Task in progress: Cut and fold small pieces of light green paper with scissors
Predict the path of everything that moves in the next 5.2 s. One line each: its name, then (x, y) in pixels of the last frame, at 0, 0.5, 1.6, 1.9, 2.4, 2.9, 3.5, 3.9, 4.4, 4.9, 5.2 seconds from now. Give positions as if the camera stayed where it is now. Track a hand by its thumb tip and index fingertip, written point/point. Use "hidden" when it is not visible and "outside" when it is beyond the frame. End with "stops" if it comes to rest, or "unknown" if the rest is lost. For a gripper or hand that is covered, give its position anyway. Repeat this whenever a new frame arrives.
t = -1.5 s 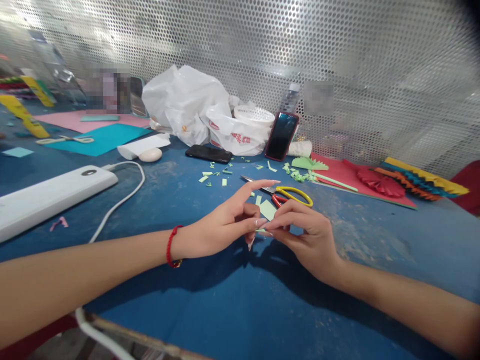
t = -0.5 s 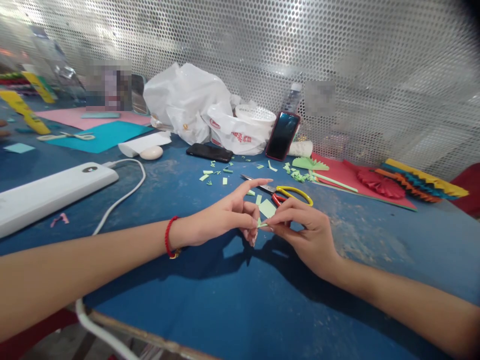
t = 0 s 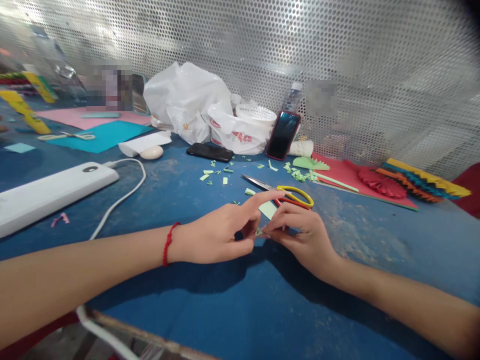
red and yellow handled scissors: (281, 192) (281, 192) (281, 192) (281, 192) (281, 192) (281, 192) (281, 192) (279, 195) (284, 200) (304, 178) (304, 181)
small light green paper piece: (259, 232) (262, 232) hidden hidden hidden (269, 233) (266, 232) (259, 206) (256, 195) (245, 187) (244, 194)
left hand: (252, 241)/(284, 196) (265, 238)/(289, 201) (267, 231)/(286, 183) (271, 246)/(307, 219) (273, 245)/(298, 207) (280, 248)/(262, 247) (274, 246)/(264, 251) (269, 214)/(264, 223) (265, 204)/(259, 212) (257, 197)/(252, 203) (254, 204)/(234, 213)
right hand: (265, 229)/(264, 236) (265, 231)/(266, 236) (262, 242)/(267, 241) (261, 256)/(264, 259) (266, 250)/(275, 262) (271, 229)/(278, 245) (278, 216)/(278, 231) (288, 204)/(291, 196) (291, 208)/(298, 204) (286, 181)/(295, 194) (305, 185)/(287, 196)

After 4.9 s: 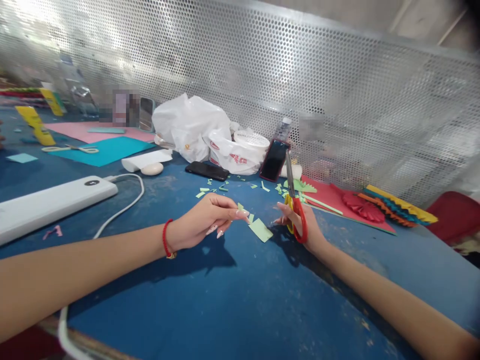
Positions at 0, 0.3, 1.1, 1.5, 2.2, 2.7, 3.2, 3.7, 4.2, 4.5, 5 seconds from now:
red and yellow handled scissors: (293, 202) (293, 204) (271, 250) (268, 256) (265, 254) (264, 259) (265, 254) (265, 255) (266, 252) (275, 237) (272, 215)
small light green paper piece: (241, 208) (240, 214) (236, 212) (236, 211) (235, 212) (236, 216) (235, 214) (236, 215) (233, 206) (246, 223) (254, 246)
left hand: (251, 217)/(246, 223) (248, 224)/(230, 232) (242, 221)/(218, 231) (245, 219)/(214, 231) (245, 223)/(211, 234) (244, 228)/(225, 238) (240, 224)/(230, 229) (239, 225)/(227, 229) (239, 214)/(214, 222) (249, 232)/(244, 238) (259, 256)/(250, 257)
right hand: (278, 203)/(285, 216) (293, 209)/(278, 217) (282, 265)/(272, 271) (277, 277)/(272, 277) (266, 273)/(272, 275) (263, 272)/(277, 279) (265, 268)/(277, 279) (264, 271)/(279, 280) (254, 266)/(277, 283) (262, 230)/(268, 256) (263, 219)/(264, 224)

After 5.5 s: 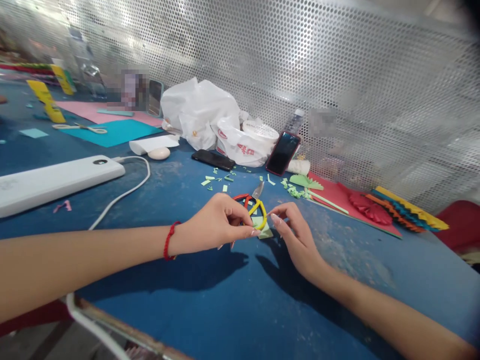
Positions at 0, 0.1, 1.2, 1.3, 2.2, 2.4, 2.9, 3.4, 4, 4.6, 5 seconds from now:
small light green paper piece: (261, 231) (261, 236) (256, 247) (256, 246) (254, 247) (254, 245) (253, 247) (255, 249) (258, 245) (257, 244) (260, 240)
left hand: (259, 233)/(252, 239) (258, 238)/(251, 244) (252, 251)/(248, 261) (251, 251)/(246, 261) (246, 253)/(233, 259) (247, 250)/(236, 258) (245, 255)/(231, 259) (254, 254)/(245, 266) (265, 255)/(250, 265) (264, 260)/(252, 265) (267, 269)/(250, 271)
right hand: (275, 218)/(270, 221) (269, 233)/(267, 237) (257, 250)/(259, 256) (257, 251)/(260, 257) (256, 258)/(256, 259) (261, 256)/(268, 258) (254, 252)/(256, 257) (257, 250)/(260, 257) (261, 247)/(264, 256) (258, 247)/(264, 255) (256, 254)/(264, 264)

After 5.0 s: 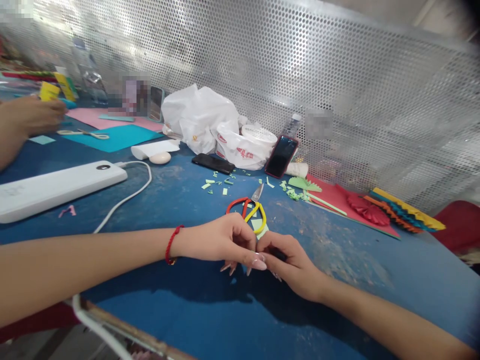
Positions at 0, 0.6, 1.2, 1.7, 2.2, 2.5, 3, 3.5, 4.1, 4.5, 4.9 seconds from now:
small light green paper piece: (259, 241) (263, 235) (259, 236) (256, 242) (257, 241) (256, 244) (257, 247) (257, 248) (255, 255) stops
left hand: (266, 269)/(250, 271) (265, 240)/(258, 246) (263, 238)/(252, 244) (257, 241)/(248, 247) (260, 245)/(249, 252) (256, 247)/(250, 255) (255, 248)/(249, 256) (258, 250)/(248, 260) (254, 249)/(245, 262) (257, 254)/(245, 263) (251, 252)/(254, 258)
right hand: (255, 255)/(264, 265) (267, 233)/(267, 242) (265, 234)/(267, 242) (257, 244)/(261, 249) (260, 242)/(261, 251) (261, 242)/(262, 251) (263, 242)/(264, 251) (261, 245)/(265, 252) (258, 252)/(263, 254) (260, 257)/(266, 259) (260, 250)/(266, 253)

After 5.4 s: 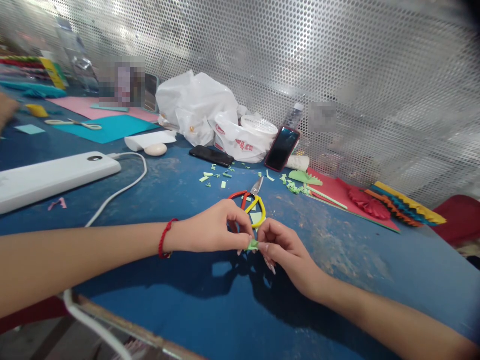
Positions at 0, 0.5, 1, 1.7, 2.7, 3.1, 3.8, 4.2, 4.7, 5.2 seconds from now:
small light green paper piece: (253, 245) (255, 238) (256, 235) (260, 239) (255, 226) (254, 226) (255, 230) (254, 228) (251, 235) (253, 233)
left hand: (251, 243)/(248, 251) (261, 232)/(255, 242) (260, 247)/(255, 244) (264, 276)/(239, 266) (254, 225)/(251, 237) (252, 229)/(250, 241) (251, 234)/(247, 242) (249, 232)/(249, 242) (247, 237)/(245, 246) (247, 235)/(242, 244)
right hand: (258, 245)/(265, 249) (260, 239)/(265, 245) (260, 235)/(266, 241) (261, 228)/(265, 243) (268, 234)/(260, 229) (262, 231)/(262, 231) (264, 229)/(266, 226) (261, 232)/(261, 231) (261, 234)/(261, 231) (262, 234)/(258, 226)

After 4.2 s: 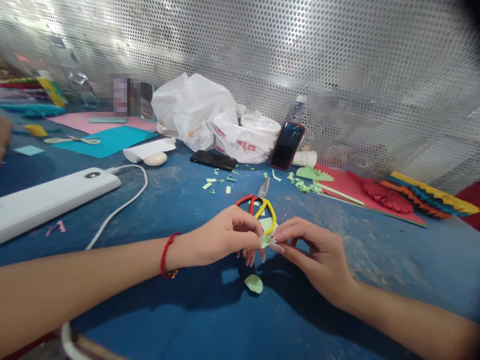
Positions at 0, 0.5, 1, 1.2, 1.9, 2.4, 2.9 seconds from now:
small light green paper piece: (266, 240) (264, 248) (266, 245) (266, 249) (266, 253) (266, 251) (261, 241)
left hand: (261, 246)/(263, 257) (259, 250)/(258, 261) (260, 248)/(255, 259) (261, 253)/(255, 263) (263, 255)/(254, 266) (261, 253)/(255, 261) (262, 239)/(259, 250)
right hand: (275, 244)/(275, 243) (275, 245)/(275, 243) (276, 246)/(270, 237) (269, 246)/(269, 251) (270, 252)/(269, 265) (270, 247)/(270, 264) (273, 251)/(270, 245)

